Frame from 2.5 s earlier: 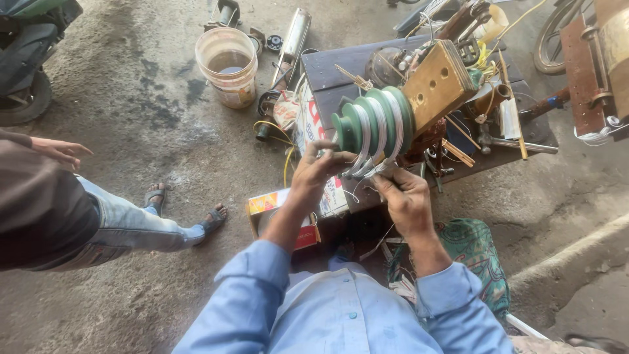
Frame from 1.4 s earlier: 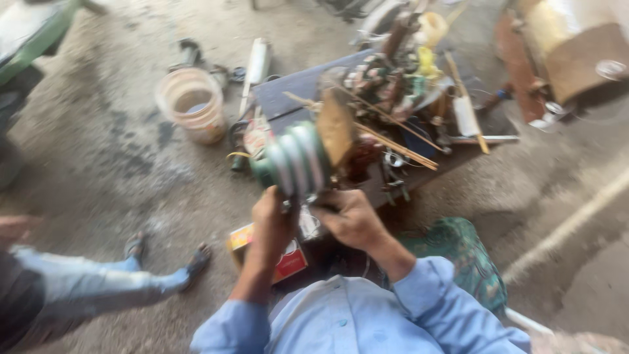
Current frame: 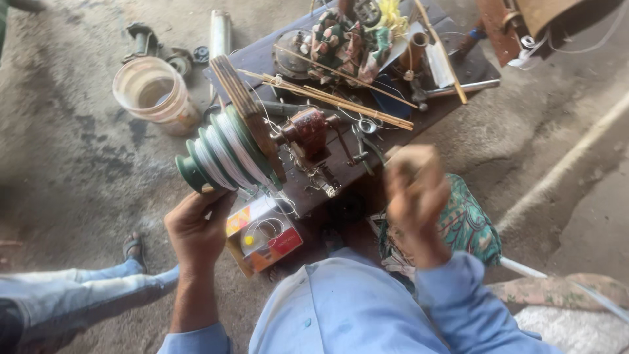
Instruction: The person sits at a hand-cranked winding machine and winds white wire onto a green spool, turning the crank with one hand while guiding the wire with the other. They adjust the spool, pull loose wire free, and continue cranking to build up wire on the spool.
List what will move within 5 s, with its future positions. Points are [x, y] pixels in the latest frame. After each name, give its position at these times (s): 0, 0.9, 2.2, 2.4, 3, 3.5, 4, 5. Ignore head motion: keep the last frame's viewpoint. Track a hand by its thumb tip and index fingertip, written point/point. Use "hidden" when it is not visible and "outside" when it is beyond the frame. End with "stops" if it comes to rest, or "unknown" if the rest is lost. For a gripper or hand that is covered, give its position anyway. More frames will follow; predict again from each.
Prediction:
green stepped spool: [226, 155] [226, 153] [226, 153] [226, 153] [226, 153] [226, 153] [228, 155] [254, 143]
coil of white wire: [230, 155] [234, 157] [234, 157] [234, 157] [234, 157] [234, 157] [235, 157] [263, 150]
dark-handled pliers: [366, 148] [363, 201] [269, 192] [282, 212] [374, 159] [367, 148] stops
wooden winder arm with holes: [248, 116] [250, 103] [250, 103] [250, 103] [250, 103] [250, 103] [254, 113] [302, 80]
left hand: [232, 198]/[226, 186] [231, 223]/[229, 214] [257, 251]/[256, 243] [176, 237]/[179, 232] [320, 238]/[318, 231] [345, 205]/[347, 202] [232, 188]/[232, 179] [225, 179]/[214, 184]
right hand: [398, 163]/[398, 156] [368, 219]/[367, 217] [275, 217]/[273, 210] [289, 231]/[285, 225] [375, 171]/[383, 165] [366, 225]/[363, 225] [356, 89]/[353, 82] [278, 102]/[275, 87]

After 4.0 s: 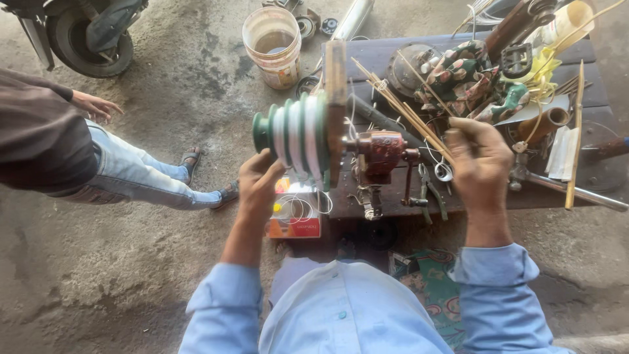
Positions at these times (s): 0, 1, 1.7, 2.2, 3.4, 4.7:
green stepped spool: [292, 135] [323, 134] [297, 142] [275, 148] [295, 157] [283, 144]
coil of white wire: [297, 140] [327, 144] [302, 147] [280, 154] [299, 158] [287, 144]
dark-handled pliers: [429, 189] [429, 189] [430, 190] [449, 208] [353, 219] [349, 204]
wooden winder arm with holes: [335, 110] [403, 97] [337, 120] [310, 123] [332, 184] [321, 124]
left hand: [281, 164]/[286, 155] [280, 153]/[268, 151] [229, 203]/[238, 205] [284, 168]/[292, 135] [302, 198]/[306, 171] [293, 175]/[297, 144]
right hand: [452, 135]/[454, 126] [366, 108]/[373, 92] [422, 210]/[432, 200] [446, 220]/[437, 212] [341, 270]/[342, 221] [337, 235]/[339, 218]

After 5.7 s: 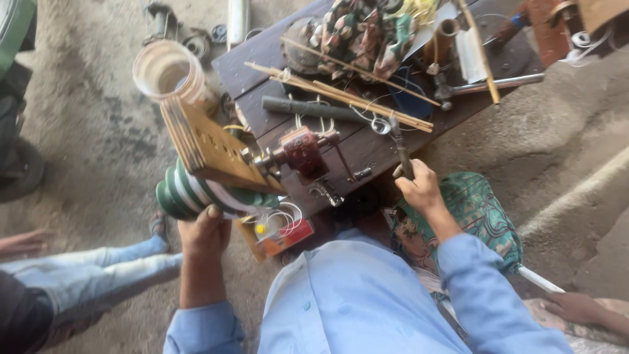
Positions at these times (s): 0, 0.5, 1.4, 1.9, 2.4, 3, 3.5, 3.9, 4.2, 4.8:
green stepped spool: [197, 192] [207, 175] [211, 174] [212, 175] [211, 174] [211, 178] [210, 181] [194, 185] [195, 185] [196, 195]
coil of white wire: [204, 192] [219, 179] [222, 178] [224, 178] [224, 179] [224, 182] [223, 185] [207, 200] [208, 202] [212, 214]
dark-handled pliers: [402, 151] [366, 149] hidden hidden hidden hidden hidden hidden hidden hidden
wooden winder arm with holes: [216, 149] [229, 140] [226, 142] [226, 142] [226, 142] [226, 142] [226, 142] [225, 139] [221, 139] [217, 143]
left hand: [215, 210]/[210, 175] [216, 199]/[214, 164] [212, 193]/[212, 160] [211, 195]/[208, 160] [211, 194]/[213, 166] [211, 198]/[214, 167] [213, 200]/[216, 168] [181, 208]/[199, 169] [184, 209]/[200, 172] [182, 225]/[201, 189]
right hand: [399, 181]/[398, 175] [262, 156]/[268, 150] [254, 152]/[250, 134] [252, 134]/[249, 129] [254, 134]/[258, 134] [255, 155]/[250, 141] [258, 160]/[248, 144] [257, 158]/[249, 142] [252, 159]/[249, 142] [247, 145]/[251, 128]

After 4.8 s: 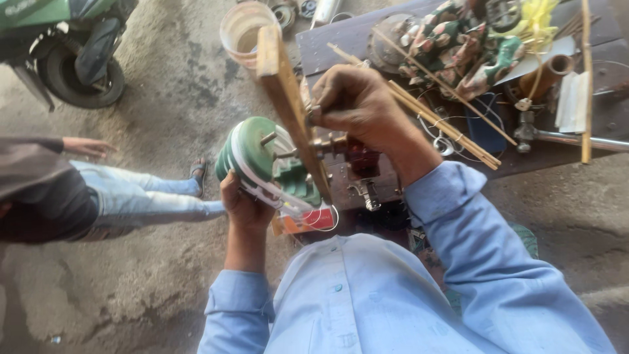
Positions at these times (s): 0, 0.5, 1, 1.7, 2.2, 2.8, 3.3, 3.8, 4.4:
green stepped spool: [248, 152] [251, 156] [241, 181] [203, 181] [225, 159] [245, 148] [265, 144] [258, 143] [256, 146]
coil of white wire: [255, 174] [265, 179] [272, 197] [221, 192] [234, 170] [253, 158] [271, 160] [260, 164] [260, 167]
wooden winder arm with holes: [289, 108] [294, 103] [304, 112] [316, 106] [346, 101] [357, 96] [321, 103] [292, 115] [292, 117]
left hand: [230, 174]/[256, 147] [234, 162]/[255, 143] [223, 184]/[237, 174] [204, 200]/[223, 179] [219, 180]/[238, 152] [237, 173]/[259, 146] [255, 164]/[287, 151] [239, 160]/[269, 152] [240, 159]/[270, 155]
right hand: [315, 120]/[326, 104] [316, 118]/[327, 102] [325, 131]/[333, 115] [346, 122]/[336, 93] [364, 98]/[365, 51] [362, 89]/[365, 57] [336, 125]/[328, 105] [317, 132]/[325, 118] [322, 140]/[318, 129]

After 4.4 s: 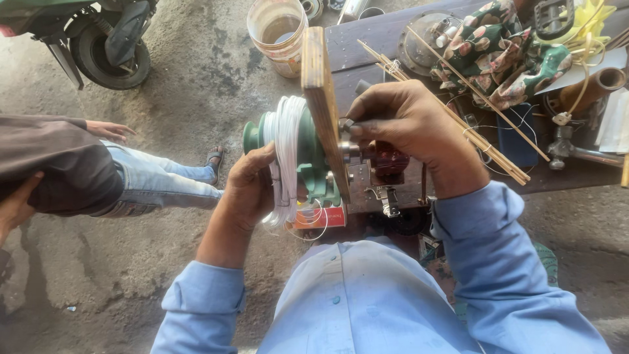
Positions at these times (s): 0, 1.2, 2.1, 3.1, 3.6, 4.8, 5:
green stepped spool: [283, 136] [287, 134] [287, 135] [296, 129] [294, 129] [296, 149] [296, 149]
coil of white wire: [285, 157] [286, 153] [280, 153] [273, 153] [268, 153] [219, 168] [211, 171]
wooden winder arm with holes: [324, 108] [310, 109] [298, 106] [268, 112] [281, 104] [237, 141] [237, 141]
left hand: [266, 148]/[295, 145] [276, 157]/[303, 132] [277, 154]/[300, 138] [285, 152]/[307, 137] [285, 152]/[310, 147] [301, 139]/[301, 134] [297, 137]/[294, 130]
right hand: [352, 135]/[349, 123] [367, 113]/[358, 105] [340, 131]/[338, 133] [348, 135]/[348, 104] [347, 127]/[347, 110] [284, 189]/[292, 181] [286, 187]/[294, 181]

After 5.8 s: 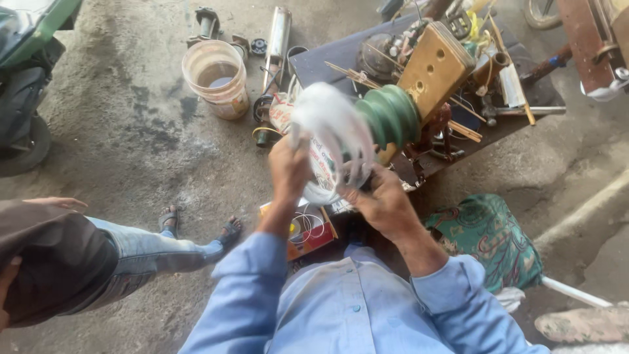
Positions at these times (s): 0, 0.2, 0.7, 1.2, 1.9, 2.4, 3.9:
green stepped spool: [385, 118] [385, 118] [385, 118] [385, 118] [377, 119] [345, 125] [366, 109]
coil of white wire: [332, 141] [331, 209] [441, 226] [462, 118] [422, 104] stops
dark-handled pliers: hidden hidden hidden hidden hidden [462, 153] [444, 59]
wooden winder arm with holes: [433, 75] [433, 75] [433, 75] [433, 75] [461, 50] [409, 67] [433, 40]
left hand: [306, 134]/[308, 145] [293, 198]/[301, 188] [392, 246]/[382, 222] [391, 180]/[355, 158] [421, 127]/[394, 131] [376, 131]/[372, 142] [410, 111]/[394, 106]
right hand: [339, 189]/[340, 175] [343, 252]/[338, 211] [465, 239]/[459, 234] [462, 113]/[466, 116] [431, 156]/[440, 144] [461, 154]/[457, 163] [462, 94]/[450, 63]

